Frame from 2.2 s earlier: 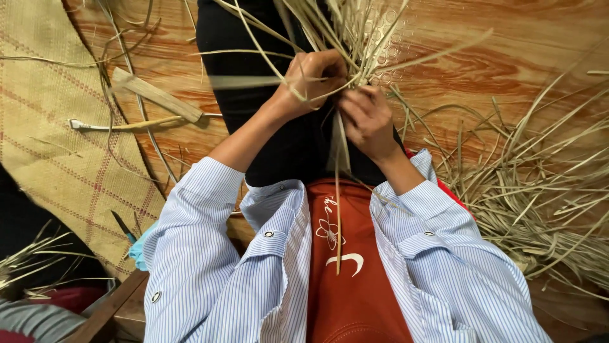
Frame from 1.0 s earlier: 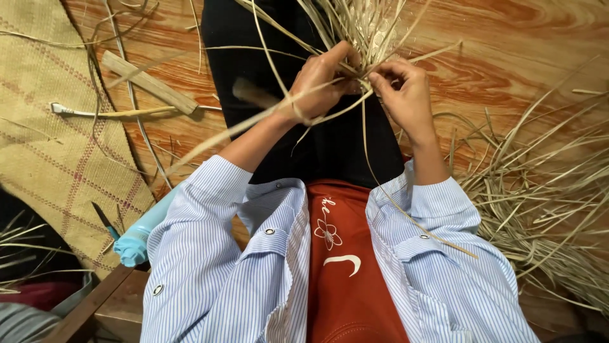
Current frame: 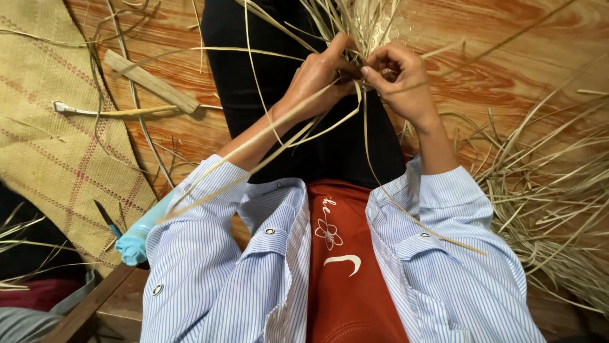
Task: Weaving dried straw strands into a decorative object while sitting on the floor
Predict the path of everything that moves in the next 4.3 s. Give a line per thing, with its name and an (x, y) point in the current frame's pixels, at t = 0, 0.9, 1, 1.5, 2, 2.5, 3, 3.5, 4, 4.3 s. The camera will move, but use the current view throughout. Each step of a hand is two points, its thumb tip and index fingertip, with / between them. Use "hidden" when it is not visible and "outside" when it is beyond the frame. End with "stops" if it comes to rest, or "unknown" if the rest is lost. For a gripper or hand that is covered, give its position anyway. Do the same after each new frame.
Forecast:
woven straw ornament with loose strands: (360, 71) (361, 75) (359, 75) (354, 70) (357, 40) (342, 10) (347, 27) (350, 70) stops
left hand: (351, 90)/(355, 53) (348, 83)/(355, 37) (349, 83)/(354, 35) (347, 70)/(346, 31) (332, 34)/(333, 7) (310, 18)/outside (326, 24)/(328, 4) (339, 67)/(334, 54) (348, 68)/(345, 57) (348, 70)/(350, 54)
right hand: (364, 72)/(367, 68) (364, 67)/(368, 64) (369, 66)/(372, 64) (352, 86)/(358, 76) (410, 63)/(416, 46) (334, 64)/(378, 7) (325, 62)/(360, 11) (352, 92)/(363, 74) (356, 81)/(361, 72) (362, 72)/(366, 68)

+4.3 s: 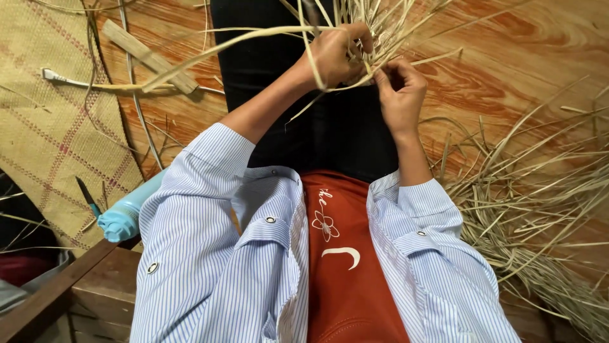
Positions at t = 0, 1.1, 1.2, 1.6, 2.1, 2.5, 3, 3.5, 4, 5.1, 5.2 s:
left hand: (361, 69)/(365, 53) (365, 87)/(367, 69) (370, 91)/(365, 67) (360, 81)/(371, 58) (363, 85)/(375, 51) (355, 62)/(368, 51) (351, 63)/(368, 40) (370, 80)/(375, 48) (363, 64)/(366, 40) (363, 65)/(368, 64) (362, 60)/(370, 55)
right hand: (375, 72)/(380, 69) (371, 84)/(375, 72) (372, 85)/(378, 73) (372, 83)/(384, 70) (370, 85)/(372, 79) (367, 85)/(370, 79) (347, 115)/(349, 103) (381, 89)/(383, 71) (370, 79)/(375, 72) (372, 72)/(372, 67) (371, 72)/(371, 71)

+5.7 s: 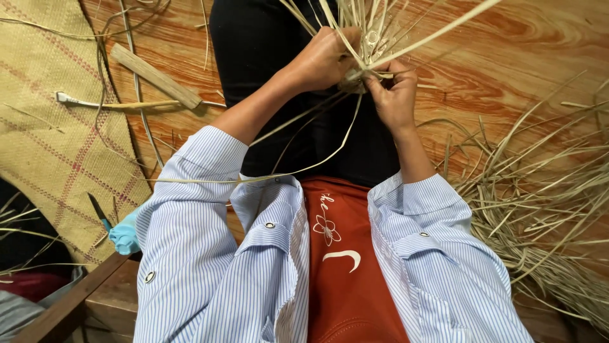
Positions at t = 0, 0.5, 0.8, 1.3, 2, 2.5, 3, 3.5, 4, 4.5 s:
woven straw ornament with loose strands: (360, 74) (361, 63) (358, 14) (345, 5) (357, 56) (366, 61) (358, 78) (358, 80) (362, 85) (359, 89)
left hand: (347, 61)/(352, 58) (351, 60)/(352, 64) outside/(339, 7) (320, 4)/outside (328, 55)/(333, 43) (350, 56)/(359, 55) (344, 72)/(347, 73) (350, 80)/(349, 79) (362, 89)/(347, 84) (353, 92)/(352, 86)
right hand: (363, 75)/(365, 73) (373, 53)/(373, 53) (410, 55)/(419, 40) (341, 61)/(381, 9) (352, 84)/(390, 34) (384, 64)/(376, 54) (363, 93)/(365, 82) (362, 84)/(366, 76) (360, 90)/(363, 92) (354, 108)/(354, 98)

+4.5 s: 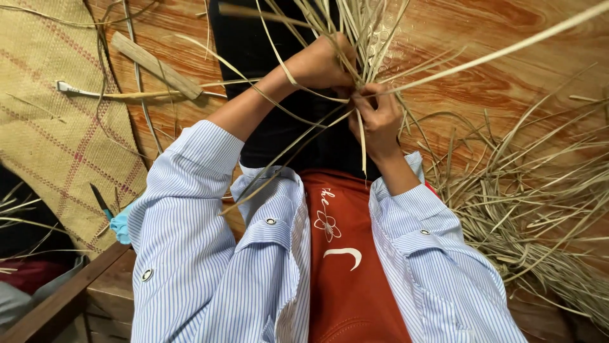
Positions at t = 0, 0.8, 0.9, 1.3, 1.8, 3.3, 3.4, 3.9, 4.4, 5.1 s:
woven straw ornament with loose strands: (360, 84) (364, 81) (365, 81) (370, 81) (369, 78) (371, 78) (370, 78) (377, 80) stops
left hand: (353, 87)/(352, 81) (354, 76)/(359, 55) (356, 80)/(361, 61) (362, 86)/(369, 67) (373, 83)/(368, 68) (369, 82)/(367, 65) (365, 83)/(365, 62) (368, 81)/(371, 67) (374, 85)/(369, 73) (369, 85)/(376, 69)
right hand: (354, 104)/(353, 94) (349, 99)/(363, 85) (358, 98)/(364, 89) (367, 93)/(369, 86) (401, 75)/(398, 74) (371, 77)/(376, 76) (372, 77)/(378, 77) (385, 98)/(386, 83) (380, 79)/(387, 80) (380, 72)/(385, 75)

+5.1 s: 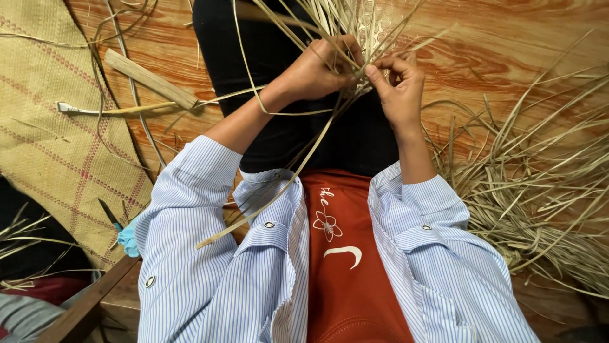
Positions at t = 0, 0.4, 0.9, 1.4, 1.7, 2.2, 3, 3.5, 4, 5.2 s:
woven straw ornament with loose strands: (361, 76) (357, 76) (357, 84) (357, 79) (357, 79) (356, 75) (353, 79) stops
left hand: (354, 81)/(359, 64) (355, 79)/(357, 62) (348, 85)/(350, 71) (350, 81)/(350, 74) (350, 81)/(351, 64) (354, 86)/(353, 68) (350, 83)/(350, 68) (342, 84)/(351, 72) (351, 90)/(348, 76) (341, 86)/(346, 60)
right hand: (366, 67)/(371, 70) (360, 72)/(367, 75) (346, 98)/(345, 93) (354, 96)/(363, 89) (347, 100)/(363, 85) (351, 86)/(357, 85) (359, 83)/(359, 80) (350, 100)/(348, 89) (348, 78)/(355, 74) (353, 95)/(354, 88)

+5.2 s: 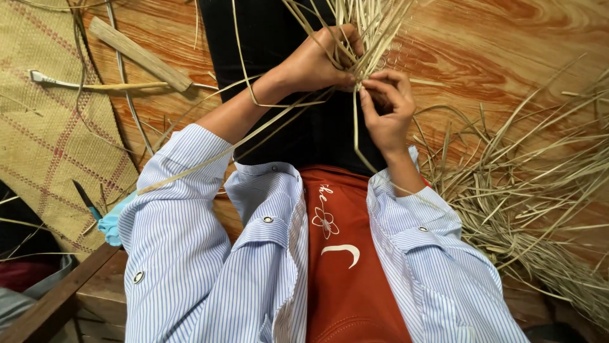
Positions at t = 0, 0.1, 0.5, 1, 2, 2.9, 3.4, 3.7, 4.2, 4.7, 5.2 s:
left hand: (350, 82)/(358, 56) (352, 80)/(357, 55) (351, 81)/(359, 55) (354, 86)/(359, 56) (366, 85)/(363, 62) (358, 83)/(364, 67) (359, 87)/(366, 74) (360, 89)/(365, 80) (360, 88)/(361, 80) (366, 88)/(365, 86) (362, 89)/(362, 90)
right hand: (362, 92)/(364, 84) (365, 93)/(364, 82) (353, 91)/(360, 80) (362, 82)/(363, 81) (370, 70)/(372, 64) (416, 111)/(410, 118) (429, 128)/(421, 135) (317, 160)/(315, 169) (374, 130)/(365, 135) stops

